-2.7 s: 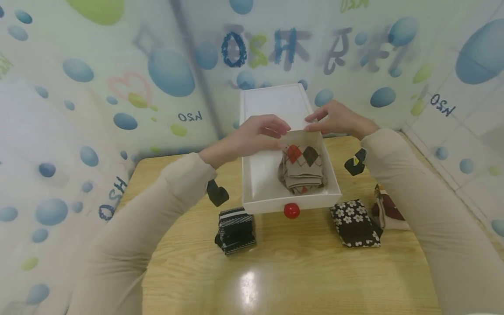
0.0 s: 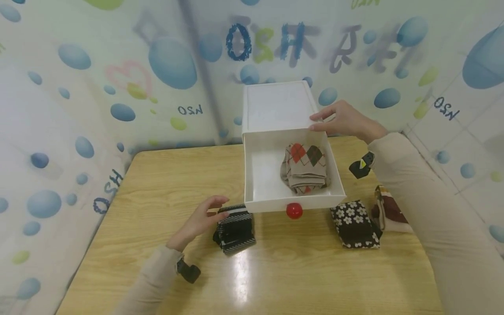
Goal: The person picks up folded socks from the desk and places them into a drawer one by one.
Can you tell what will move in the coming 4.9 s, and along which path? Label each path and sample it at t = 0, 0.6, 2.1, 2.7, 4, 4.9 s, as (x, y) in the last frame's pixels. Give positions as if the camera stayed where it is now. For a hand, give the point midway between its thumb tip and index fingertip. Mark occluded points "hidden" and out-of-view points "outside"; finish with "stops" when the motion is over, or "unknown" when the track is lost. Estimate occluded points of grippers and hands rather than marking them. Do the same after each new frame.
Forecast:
black and white striped folded socks: (235, 229) (235, 229) (234, 228) (235, 228) (235, 229) (224, 220)
left hand: (224, 206) (225, 211) (227, 216) (227, 218) (228, 217) (216, 209)

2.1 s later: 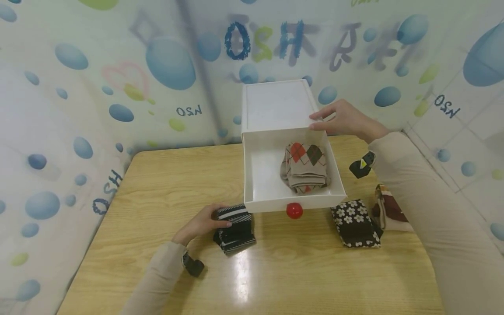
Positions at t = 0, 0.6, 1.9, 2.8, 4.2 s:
black and white striped folded socks: (235, 228) (236, 229) (235, 230) (224, 221) (194, 202)
left hand: (227, 217) (227, 218) (228, 218) (216, 209) (180, 189)

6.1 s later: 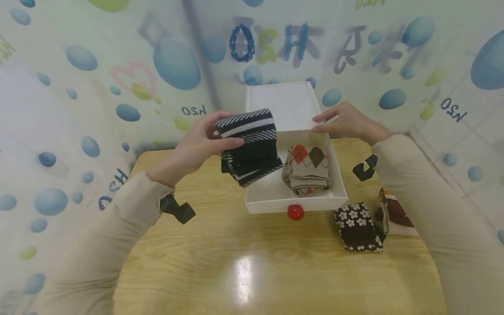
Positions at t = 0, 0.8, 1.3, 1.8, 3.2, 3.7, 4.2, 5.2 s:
black and white striped folded socks: (250, 146) (276, 160) (278, 168) (278, 170) (277, 173) stops
left hand: (237, 130) (267, 143) (271, 153) (272, 156) (276, 159) (276, 155) (276, 149) (270, 150)

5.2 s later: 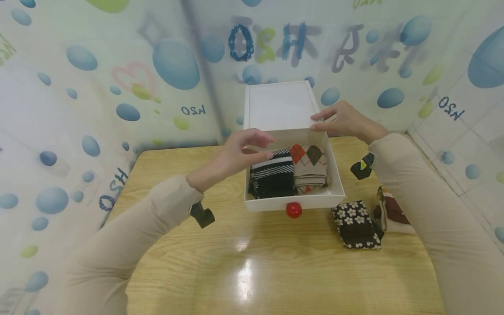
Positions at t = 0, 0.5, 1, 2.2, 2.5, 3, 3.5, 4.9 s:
left hand: (268, 148) (256, 163) (251, 186) (273, 224) (278, 226) (284, 222) (287, 216) (290, 209)

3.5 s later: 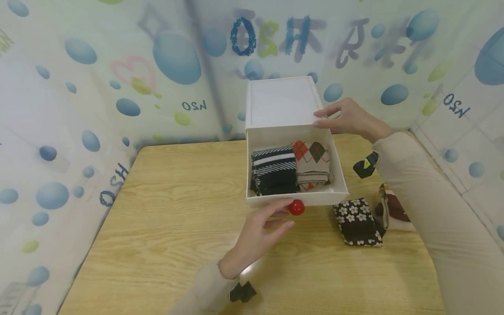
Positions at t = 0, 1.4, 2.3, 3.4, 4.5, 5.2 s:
white drawer with red knob: (294, 171) (294, 169) (293, 160) (288, 145) (287, 139) (287, 139)
left hand: (290, 213) (292, 206) (290, 184) (286, 154) (285, 141) (282, 142)

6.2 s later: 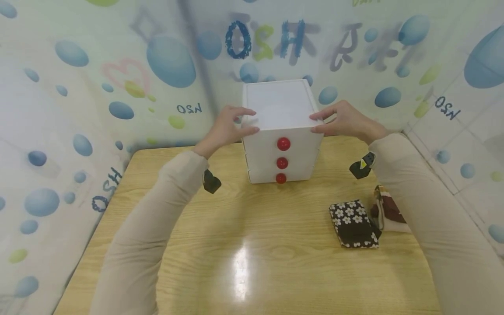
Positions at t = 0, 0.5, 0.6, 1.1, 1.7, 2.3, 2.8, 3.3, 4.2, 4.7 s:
right hand: (308, 125) (307, 125) (308, 125) (308, 124) (312, 128) (315, 136) (290, 161) (280, 163) stops

